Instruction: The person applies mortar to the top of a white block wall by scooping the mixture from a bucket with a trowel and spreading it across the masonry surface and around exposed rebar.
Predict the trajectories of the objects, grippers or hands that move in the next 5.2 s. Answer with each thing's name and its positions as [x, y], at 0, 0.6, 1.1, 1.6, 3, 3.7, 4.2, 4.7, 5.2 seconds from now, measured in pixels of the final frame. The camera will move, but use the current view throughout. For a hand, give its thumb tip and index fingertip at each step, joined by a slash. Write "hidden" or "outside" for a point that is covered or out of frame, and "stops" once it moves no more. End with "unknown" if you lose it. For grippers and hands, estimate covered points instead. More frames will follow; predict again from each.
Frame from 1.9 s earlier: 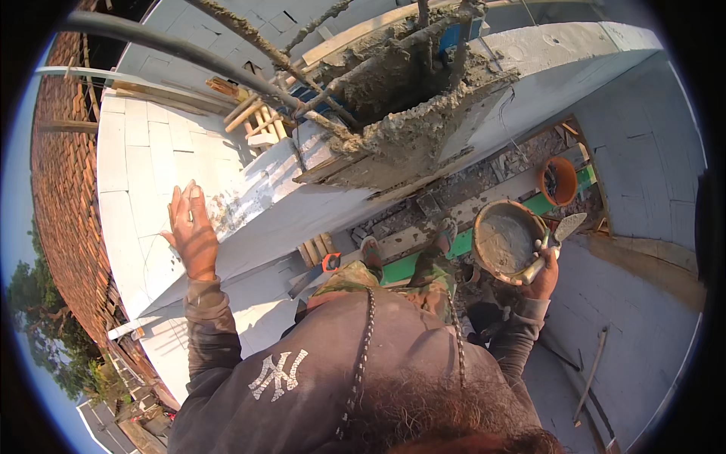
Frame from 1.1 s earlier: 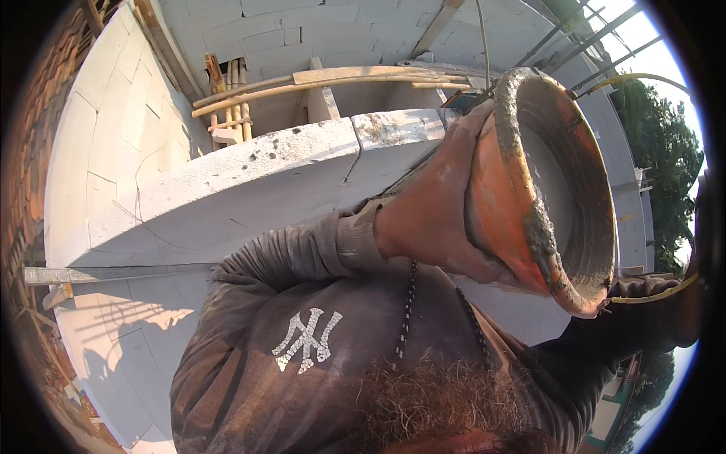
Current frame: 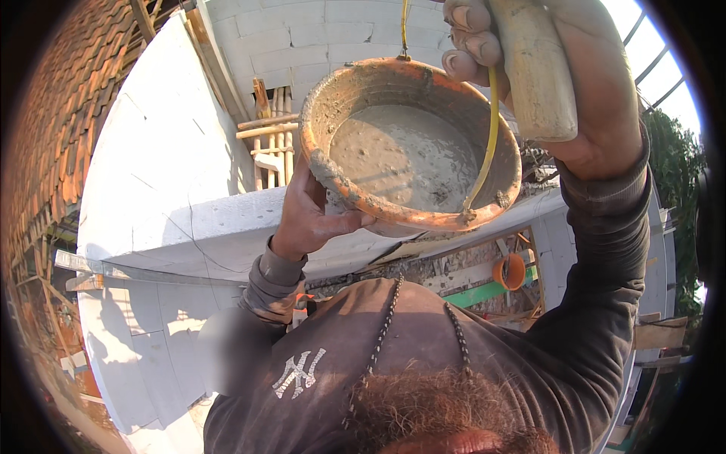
orange mortar bucket with yellow handle: [408, 148] [398, 149] [393, 148] [394, 146] [386, 165] [371, 169] [380, 166] [373, 166] [373, 165]
trowel with wooden handle: [528, 51] [378, 15] [439, 111] [425, 157] [568, 212] [556, 190] [564, 210] [559, 189] [527, 243]
left hand: [362, 223]/[338, 143] [369, 197]/[339, 146] [381, 205]/[347, 141] [391, 201]/[348, 133] [329, 240]/[274, 223] [314, 258]/[250, 227] [344, 243]/[271, 219] [331, 241]/[262, 213] [328, 234]/[266, 216]
right hand: outside [402, 61]/[404, 53] [466, 116]/[468, 104] [456, 157]/[448, 144] [588, 213]/[585, 218] [574, 188]/[572, 195] [586, 216]/[582, 210] [580, 190]/[572, 192] [521, 256]/[518, 254]

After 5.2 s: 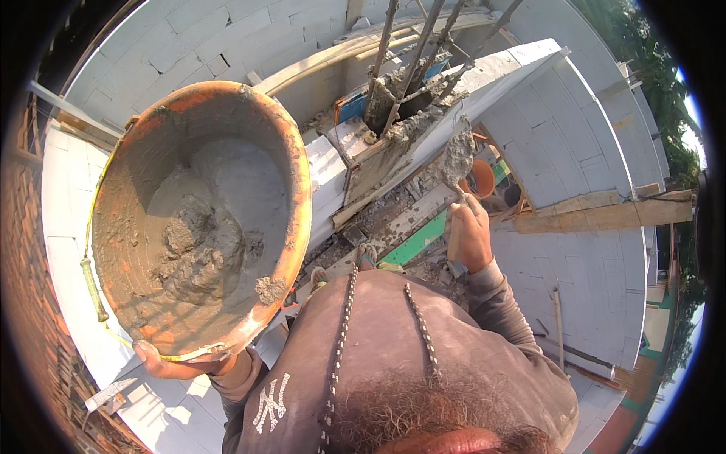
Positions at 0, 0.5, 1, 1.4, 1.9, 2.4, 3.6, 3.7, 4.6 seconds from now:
orange mortar bucket with yellow handle: [201, 221] [196, 212] [201, 218] [207, 212] [185, 246] [168, 273] [207, 225] [207, 225] [168, 265]
trowel with wooden handle: [458, 182] [397, 154] [410, 142] [428, 148] [538, 154] [233, 225] [476, 111] [474, 109] [285, 125]
left hand: [189, 325]/[142, 341] [181, 291]/[142, 324] [184, 304]/[152, 316] [195, 294]/[161, 309] [195, 312]/[143, 290] [213, 336]/[132, 274] [220, 314]/[164, 341] [219, 314]/[164, 342] [213, 336]/[121, 262]
right hand: [454, 202]/[451, 199] [374, 146]/[366, 151] [391, 161]/[412, 147] [415, 186]/[432, 164] [526, 223]/[532, 184] [234, 209]/[245, 180] [504, 87]/[516, 107] [499, 81]/[514, 102] [322, 127]/[321, 105]

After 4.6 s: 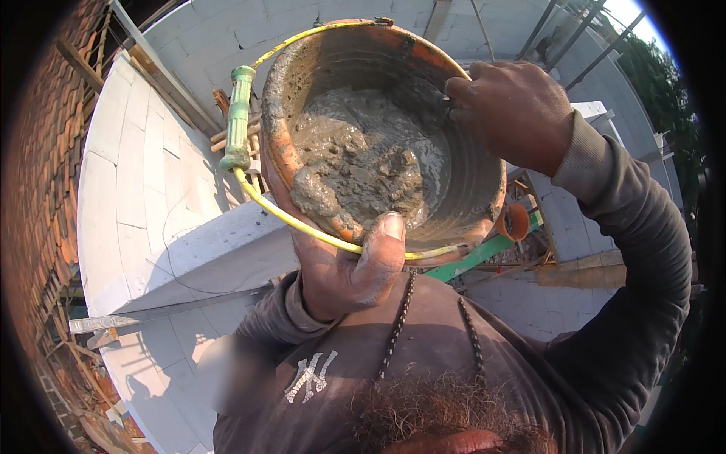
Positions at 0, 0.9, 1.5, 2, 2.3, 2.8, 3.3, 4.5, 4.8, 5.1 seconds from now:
orange mortar bucket with yellow handle: [383, 142] [352, 155] [350, 157] [363, 149] [375, 142] [383, 143] [362, 153] [364, 147] [380, 140] [379, 145]
trowel with wooden handle: [442, 104] [539, 145] [549, 139] [584, 176] [472, 107] [443, 187] [516, 156] [581, 181] [457, 88] [420, 176]
left hand: [384, 231]/[299, 129] [298, 248]/[242, 218] [318, 252]/[270, 246] [312, 243]/[274, 219] [362, 219]/[265, 133] [387, 233]/[293, 127] [304, 239]/[252, 185] [307, 237]/[280, 206] [369, 227]/[280, 128] [378, 221]/[295, 121]
right hand: [474, 115]/[471, 101] [592, 155]/[584, 144] [568, 128]/[578, 144] [614, 178]/[614, 193] [524, 126]/[527, 107] [487, 184]/[483, 170] [577, 162]/[569, 155] [614, 188]/[613, 196] [498, 115]/[498, 88] [449, 174]/[450, 148]

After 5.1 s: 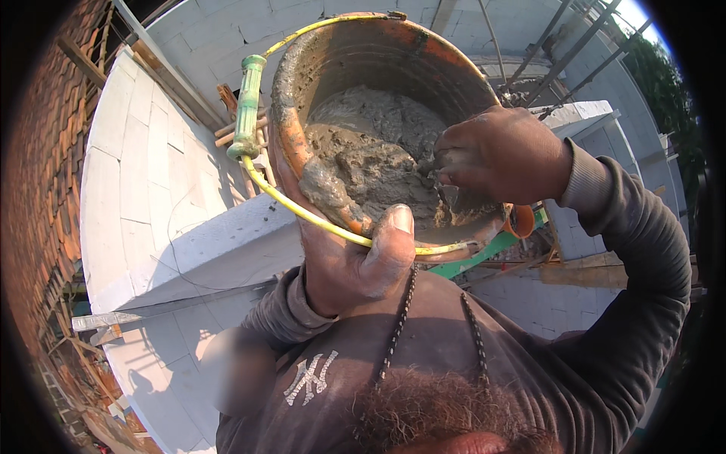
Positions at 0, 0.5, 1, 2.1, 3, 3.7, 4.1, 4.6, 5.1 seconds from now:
orange mortar bucket with yellow handle: [388, 141] [384, 138] [353, 154] [365, 138] [347, 131] [365, 143] [380, 159] [387, 159] [399, 149]
trowel with wooden handle: [429, 173] [478, 137] [582, 185] [552, 145] [518, 162] [521, 179] [571, 160] [415, 146] [440, 166]
left hand: [386, 218]/[302, 116] [346, 220]/[268, 146] [300, 263]/[261, 245] [322, 215]/[281, 207] [288, 200]/[269, 203] [285, 213]/[266, 173] [350, 223]/[288, 130] [377, 233]/[302, 129] [387, 233]/[291, 123]
right hand: [458, 171]/[459, 145] [537, 162]/[528, 142] [608, 193]/[607, 192] [572, 140]/[573, 163] [495, 164]/[495, 170] [512, 215]/[524, 193] [575, 223]/[579, 190] [444, 153]/[437, 130] [482, 170]/[474, 165]

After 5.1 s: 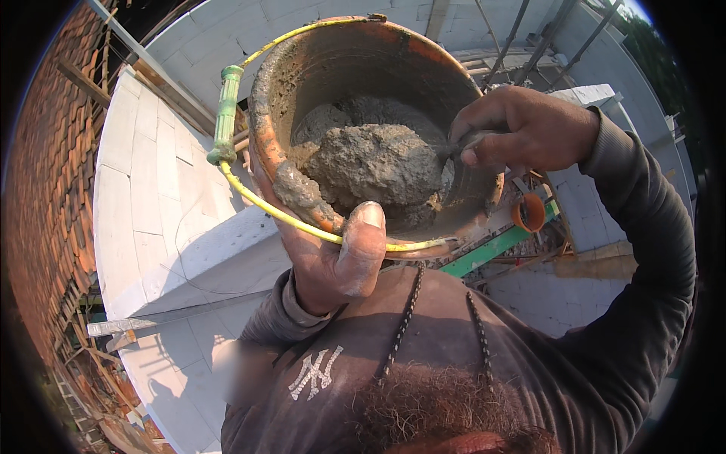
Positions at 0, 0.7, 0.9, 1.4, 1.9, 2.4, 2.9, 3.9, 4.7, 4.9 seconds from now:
orange mortar bucket with yellow handle: [377, 140] [345, 148] [351, 143] [345, 150] [393, 127] [385, 122] [359, 132] [347, 146] [343, 144] [337, 148]
trowel with wooden handle: [429, 157] [589, 161] [567, 131] [581, 146] [483, 100] [464, 161] [475, 112] [557, 121] [595, 114] [566, 97]
left hand: [370, 224]/[273, 124] [293, 241]/[255, 230] [306, 238]/[260, 229] [267, 238]/[236, 221] [384, 197]/[302, 99] [396, 192]/[306, 89] [321, 212]/[277, 164] [309, 245]/[248, 232] [292, 245]/[243, 227] [290, 248]/[241, 229]
right hand: [472, 156]/[465, 153] [613, 162]/[609, 165] [585, 124]/[589, 134] [606, 140]/[607, 154] [520, 120]/[511, 98] [476, 169]/[467, 151] [530, 122]/[527, 115] [576, 107]/[589, 125] [608, 120]/[610, 117] [585, 111]/[588, 108]

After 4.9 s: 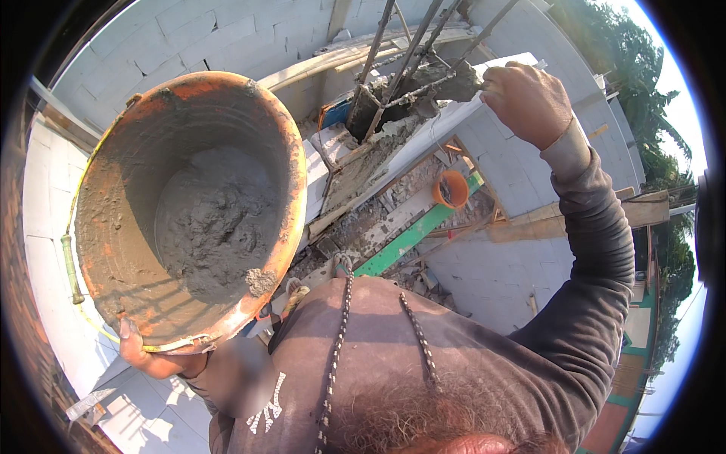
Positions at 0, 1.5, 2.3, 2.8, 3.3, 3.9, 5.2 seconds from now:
orange mortar bucket with yellow handle: [191, 212] [196, 211] [200, 212] [207, 217] [208, 222] [205, 223] [203, 211]
trowel with wooden handle: [471, 84] [448, 125] [477, 99] [473, 78] [467, 83] [471, 79] [464, 92]
left hand: [169, 335]/[131, 319] [177, 319]/[133, 318] [176, 320]/[141, 318] [165, 355]/[133, 338] [156, 361]/[124, 354] [168, 361]/[125, 361] [170, 334]/[135, 328]
right hand: [496, 98]/[500, 93] [444, 137]/[447, 129] [475, 136]/[483, 117] [494, 79]/[491, 70] [494, 88]/[494, 82] [501, 82]/[493, 77] [490, 101]/[485, 91]

